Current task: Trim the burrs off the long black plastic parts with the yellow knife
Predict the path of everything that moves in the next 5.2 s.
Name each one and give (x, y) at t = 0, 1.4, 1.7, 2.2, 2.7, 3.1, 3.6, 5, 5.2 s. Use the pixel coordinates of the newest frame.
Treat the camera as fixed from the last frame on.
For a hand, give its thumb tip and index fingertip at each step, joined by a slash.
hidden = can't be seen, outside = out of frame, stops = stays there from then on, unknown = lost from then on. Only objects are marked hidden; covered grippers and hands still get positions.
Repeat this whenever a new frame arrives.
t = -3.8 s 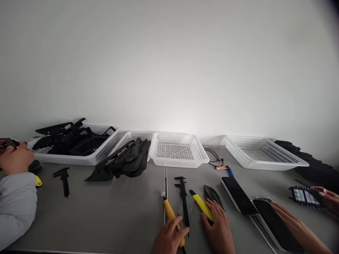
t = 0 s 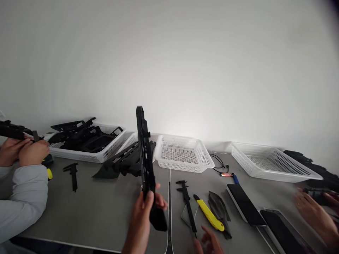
black caliper: (188, 203) (188, 213) (188, 213) (191, 211) (192, 214) (194, 215) (194, 216) (193, 213) (193, 213)
long black plastic part: (147, 168) (170, 190) (170, 189) (169, 190) (173, 192) (176, 193) (173, 190) (178, 196) (175, 195)
left hand: (150, 191)/(156, 188) (166, 198)/(173, 211) (165, 198)/(173, 212) (172, 200)/(175, 207) (173, 202)/(178, 211) (173, 203)/(177, 215) (176, 205)/(176, 206) (164, 199)/(175, 218) (165, 198)/(174, 216)

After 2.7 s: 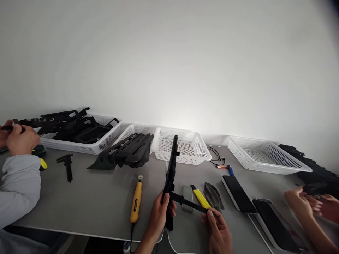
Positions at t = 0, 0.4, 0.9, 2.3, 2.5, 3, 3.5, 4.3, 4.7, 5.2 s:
long black plastic part: (169, 183) (173, 183) (169, 180) (174, 186) (172, 185) (174, 189) stops
left hand: (169, 191)/(173, 200) (169, 193)/(173, 203) (172, 195)/(172, 196) (160, 189)/(171, 207) (161, 188)/(170, 205) (164, 192)/(177, 207) (162, 192)/(176, 206) (162, 193)/(173, 210) stops
right hand: (209, 211)/(207, 209) (207, 212)/(204, 211) (213, 213)/(207, 210) (186, 203)/(178, 205) (185, 203)/(178, 205) (186, 203)/(178, 207) (184, 204)/(179, 212) (183, 203)/(182, 215) stops

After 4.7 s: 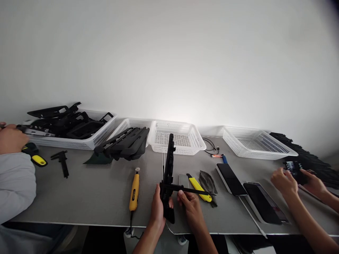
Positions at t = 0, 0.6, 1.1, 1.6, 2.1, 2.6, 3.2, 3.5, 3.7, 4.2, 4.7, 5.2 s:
black caliper: (184, 189) (184, 189) (184, 189) (185, 190) (184, 190) (182, 187) (189, 179) (187, 167) (186, 165) (185, 166) (186, 166) (185, 169)
left hand: (159, 183)/(170, 198) (159, 182)/(169, 198) (159, 182)/(170, 196) (159, 182)/(171, 195) (159, 183)/(170, 196) (156, 183)/(169, 196) (158, 183)/(169, 190) (163, 184)/(172, 193) (164, 185)/(172, 193) (166, 186)/(173, 193) (167, 186)/(171, 191) (162, 184)/(168, 180)
right hand: (179, 190)/(178, 201) (179, 190)/(179, 202) (180, 190)/(179, 202) (180, 191)/(180, 203) (180, 192)/(180, 203) (181, 194)/(178, 197) (187, 183)/(189, 180) (190, 170)/(188, 168) (188, 169)/(186, 165) (185, 169)/(185, 165) (186, 170)/(185, 163) (185, 173)/(184, 166)

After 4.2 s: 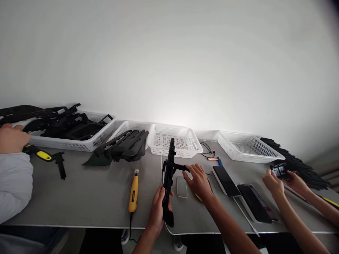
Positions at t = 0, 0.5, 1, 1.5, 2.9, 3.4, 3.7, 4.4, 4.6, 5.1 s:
black caliper: (184, 168) (184, 168) (184, 171) (187, 174) (185, 167) (185, 166) (184, 167) (185, 166) (185, 166) (192, 164)
long black plastic part: (168, 182) (168, 182) (167, 184) (166, 197) (166, 200) (166, 200) (165, 200) stops
left hand: (166, 187)/(172, 194) (167, 187)/(170, 193) (161, 186)/(167, 182) (162, 184)/(169, 190) (164, 186)/(173, 202) (164, 185)/(173, 202) (164, 185)/(172, 197) (164, 185)/(172, 192) (163, 186)/(172, 192) (162, 185)/(170, 186)
right hand: (184, 171)/(184, 167) (184, 172)/(183, 165) (183, 175)/(182, 169) (189, 178)/(188, 173) (185, 170)/(185, 166) (184, 168)/(186, 168) (184, 169)/(184, 166) (185, 168)/(185, 164) (186, 169)/(184, 165) (191, 169)/(190, 167)

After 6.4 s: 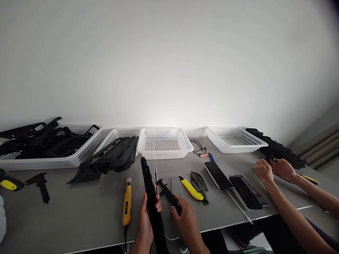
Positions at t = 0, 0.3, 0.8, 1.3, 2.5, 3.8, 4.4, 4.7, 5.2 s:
black caliper: (171, 197) (168, 192) (173, 186) (175, 192) stops
long black plastic part: (153, 207) (153, 208) (154, 207) (156, 206) (162, 205) (159, 201) (163, 201) stops
yellow utility knife: (191, 188) (191, 188) (191, 188) (193, 187) (187, 167) (186, 173) (188, 171) (187, 169) (188, 168)
left hand: (150, 192)/(155, 186) (150, 193)/(156, 187) (151, 193)/(155, 186) (153, 192)/(158, 189) (162, 180)/(166, 180) (167, 175)/(171, 172) (169, 176)/(171, 171) stops
right hand: (174, 206)/(173, 196) (173, 213)/(170, 202) (172, 215)/(166, 200) (196, 192)/(195, 184) (189, 175)/(186, 176) (189, 178)/(187, 176) (191, 176)/(188, 174) stops

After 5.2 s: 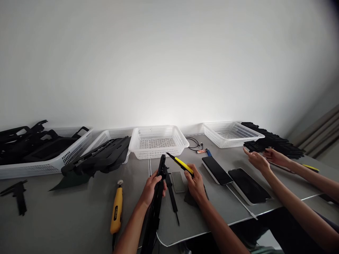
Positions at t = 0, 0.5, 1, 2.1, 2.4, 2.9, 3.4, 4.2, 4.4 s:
yellow utility knife: (183, 164) (180, 170) stops
right hand: (185, 171)/(183, 168) (184, 175)/(182, 174) (186, 177)/(184, 176) (182, 175)/(181, 177) stops

